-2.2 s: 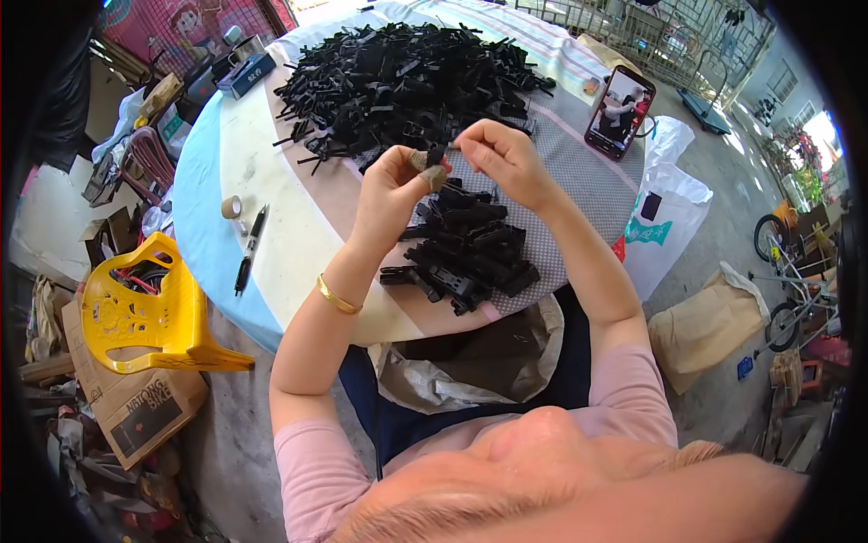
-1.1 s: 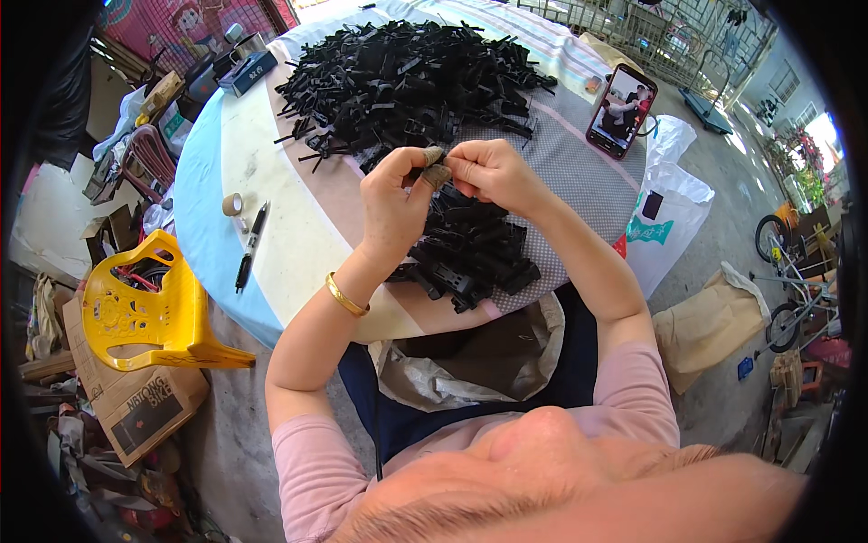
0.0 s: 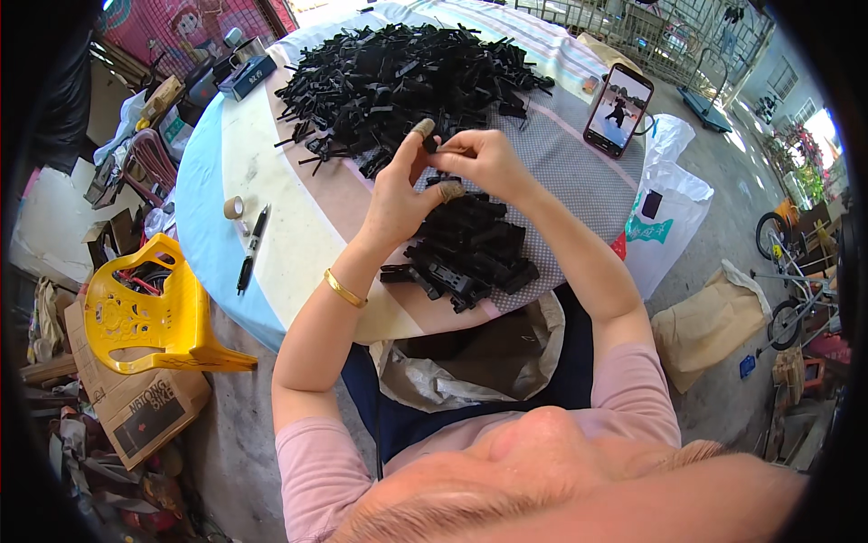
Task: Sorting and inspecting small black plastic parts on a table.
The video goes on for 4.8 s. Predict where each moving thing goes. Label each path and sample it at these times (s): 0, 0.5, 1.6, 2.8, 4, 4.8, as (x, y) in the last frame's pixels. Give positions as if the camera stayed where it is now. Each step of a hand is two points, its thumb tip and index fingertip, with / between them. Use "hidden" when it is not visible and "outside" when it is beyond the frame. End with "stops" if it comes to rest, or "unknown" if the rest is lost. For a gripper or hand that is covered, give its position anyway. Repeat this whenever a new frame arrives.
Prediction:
thin metal pick tool: (452, 149) (432, 151) (435, 150) (474, 159) hidden (517, 115)
small black plastic part: (430, 144) (419, 155) (425, 155) (448, 166) (432, 162) hidden
left hand: (450, 184)/(426, 128) (435, 166)/(423, 141) (437, 168)/(420, 135) (438, 183)/(440, 176) (434, 173)/(427, 154) (468, 194)/(461, 168)
right hand: (437, 160)/(439, 157) (440, 154)/(431, 159) (441, 152)/(437, 161) (455, 176)/(443, 164) (446, 165)/(446, 177) (520, 120)/(534, 117)

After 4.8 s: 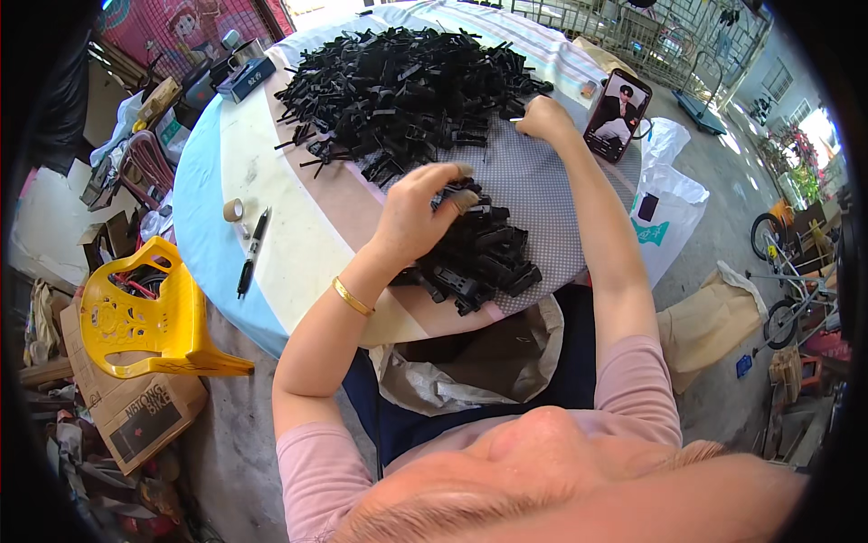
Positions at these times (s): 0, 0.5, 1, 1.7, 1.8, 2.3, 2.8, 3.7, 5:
thin metal pick tool: (517, 119) (432, 160) (426, 147) (433, 148) (434, 148) (439, 149) (435, 162) (465, 152) hidden
small black plastic part: hidden (415, 155) (402, 153) (409, 163) (408, 164) hidden hidden (449, 185) (441, 170)
left hand: (471, 198)/(465, 172) (441, 184)/(414, 123) (422, 164)/(405, 137) (424, 169)/(413, 155) (423, 168)/(413, 159) (427, 170)/(419, 138) (428, 186)/(418, 130) (442, 183)/(439, 174) (447, 182)/(433, 154)
right hand: (520, 125)/(533, 121) (422, 170)/(429, 176) (436, 137)/(421, 151) (427, 164)/(420, 174) (426, 162)/(420, 173) (423, 167)/(431, 157) (417, 175)/(426, 168) (449, 167)/(441, 157) (454, 122)/(460, 127)

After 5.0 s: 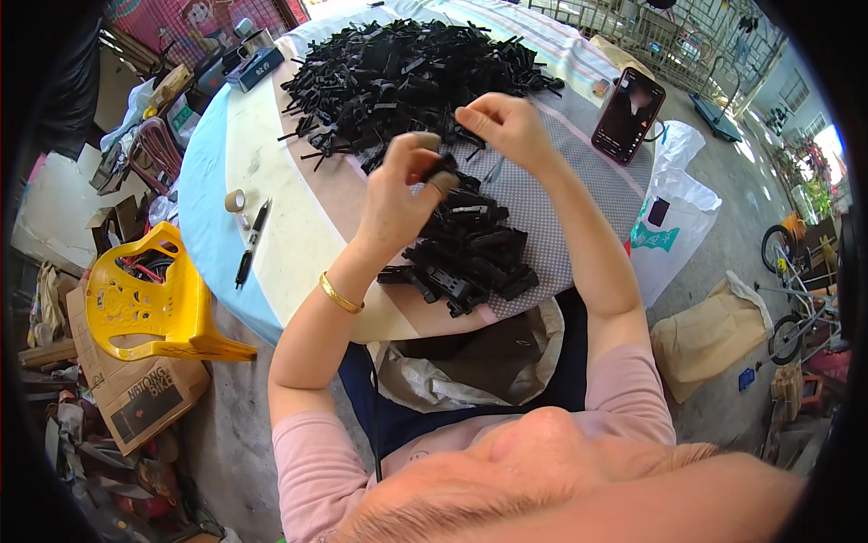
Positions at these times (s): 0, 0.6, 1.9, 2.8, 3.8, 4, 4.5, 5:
thin metal pick tool: hidden (477, 137) (428, 146) (435, 157) (431, 157) (436, 151) (445, 140) (452, 131)
small black plastic part: hidden hidden (411, 148) (416, 167) (423, 151) (420, 154) (448, 179) hidden
left hand: (446, 179)/(433, 150) (465, 201)/(465, 181) (426, 160)/(417, 135) (434, 176)/(416, 130) (428, 163)/(421, 149) (425, 165)/(420, 151) (456, 193)/(445, 163) (468, 206)/(467, 194)
right hand: (456, 117)/(462, 123) (477, 146)/(494, 138) (433, 147)/(426, 157) (424, 165)/(429, 155) (440, 149)/(438, 156) (435, 156)/(435, 164) (474, 109)/(476, 109) (458, 140)/(442, 116)

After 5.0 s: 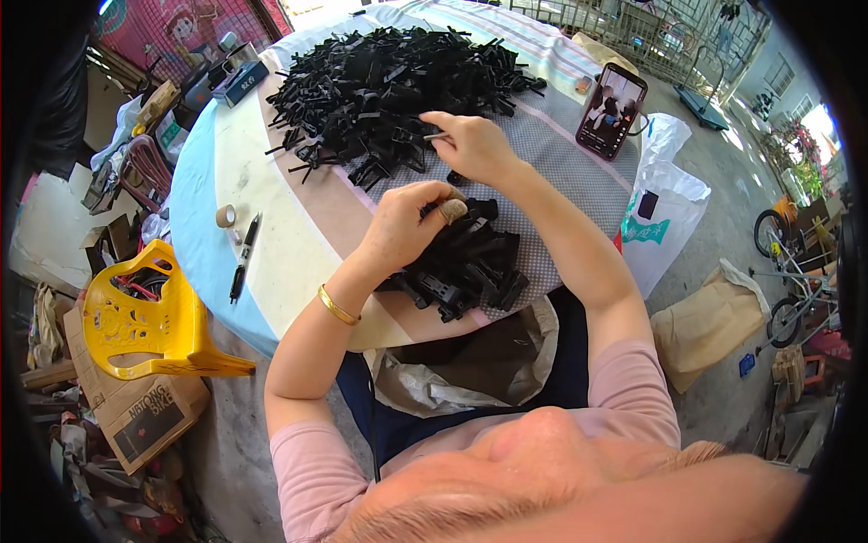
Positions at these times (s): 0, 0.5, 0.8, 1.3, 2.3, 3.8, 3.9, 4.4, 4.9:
thin metal pick tool: (437, 136) (441, 126) (428, 163) (415, 160) hidden (424, 161) (433, 158) (427, 154) (421, 150)
small black plastic part: hidden (421, 134) (388, 147) (375, 144) (399, 168) hidden hidden (438, 178) (405, 151)
left hand: (455, 210)/(454, 198) (419, 172)/(399, 146) (399, 162)/(388, 122) (386, 155)/(380, 127) (413, 171)/(401, 162) (423, 186)/(405, 140) (419, 186)/(406, 137) (408, 180)/(426, 173) (406, 167)/(403, 157)
right hand: (443, 144)/(426, 121) (432, 136)/(436, 127) (410, 175)/(408, 164) (414, 163)/(412, 155) (414, 163)/(408, 174) (411, 172)/(422, 161) (414, 173)/(424, 163) (440, 152)/(437, 154) (426, 150)/(422, 150)

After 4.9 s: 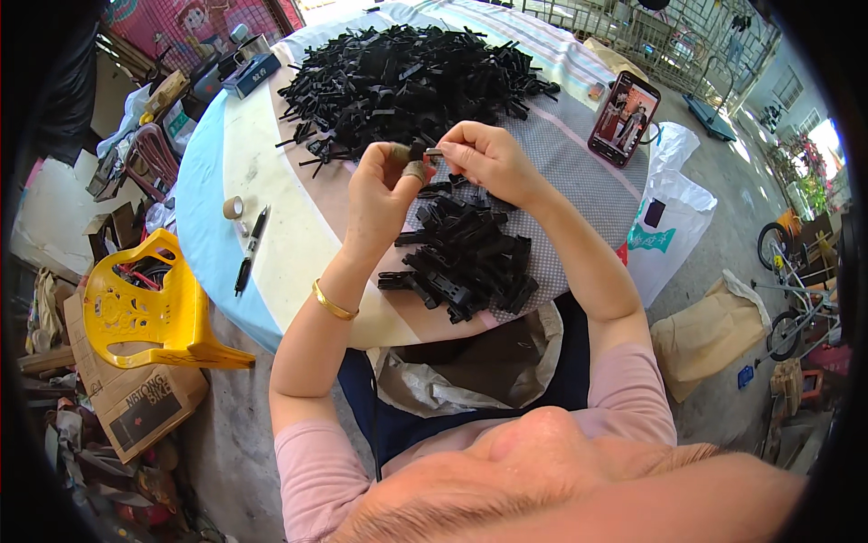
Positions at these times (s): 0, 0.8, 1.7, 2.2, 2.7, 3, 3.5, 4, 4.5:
small black plastic part: hidden hidden (418, 151) (390, 151) (420, 157) (420, 155) (393, 150) (426, 158) (412, 159)
left hand: (418, 167)/(416, 157) (440, 174)/(422, 154) (402, 153)/(413, 140) (407, 162)/(399, 136) (426, 168)/(414, 153) (421, 168)/(416, 158) (390, 147)/(389, 130) (438, 180)/(438, 147) (425, 173)/(418, 147)
right hand: (440, 151)/(435, 150) (460, 133)/(460, 133) (441, 161)/(425, 139) (444, 154)/(432, 132) (433, 162)/(432, 171) (432, 161)/(432, 171) (431, 160)/(435, 152) (432, 165)/(438, 154) (429, 160)/(425, 169)

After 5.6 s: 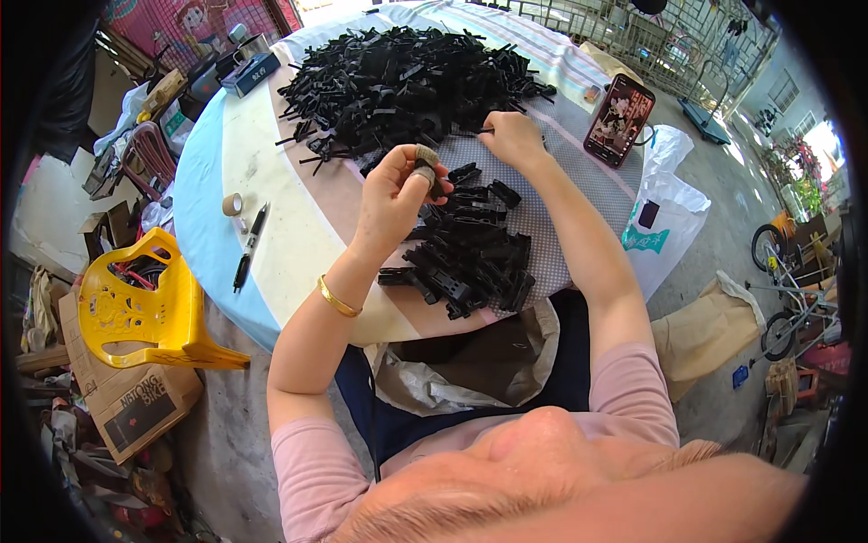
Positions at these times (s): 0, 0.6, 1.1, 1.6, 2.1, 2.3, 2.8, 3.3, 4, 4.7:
thin metal pick tool: (486, 130) (462, 131) hidden hidden hidden hidden (475, 133) (440, 149) (472, 133) (490, 125)
small black plastic part: hidden (435, 121) (407, 146) (413, 155) (413, 166) (412, 157) (452, 157) (427, 153) (427, 159) hidden
left hand: (417, 175)/(432, 160) (433, 171)/(411, 133) (420, 164)/(411, 125) (428, 169)/(419, 146) (427, 168)/(418, 156) (426, 167)/(410, 139) (435, 197)/(431, 149) (428, 173)/(423, 167) (429, 173)/(422, 158) (463, 221)/(464, 187)
right hand: (476, 138)/(488, 129) (449, 141)/(453, 131) (431, 180)/(430, 169) (434, 158)/(427, 161) (429, 164)/(425, 175) (435, 151)/(431, 155) (453, 147)/(452, 142) (446, 154)/(438, 150) (437, 164)/(434, 174) (494, 128)/(490, 111)

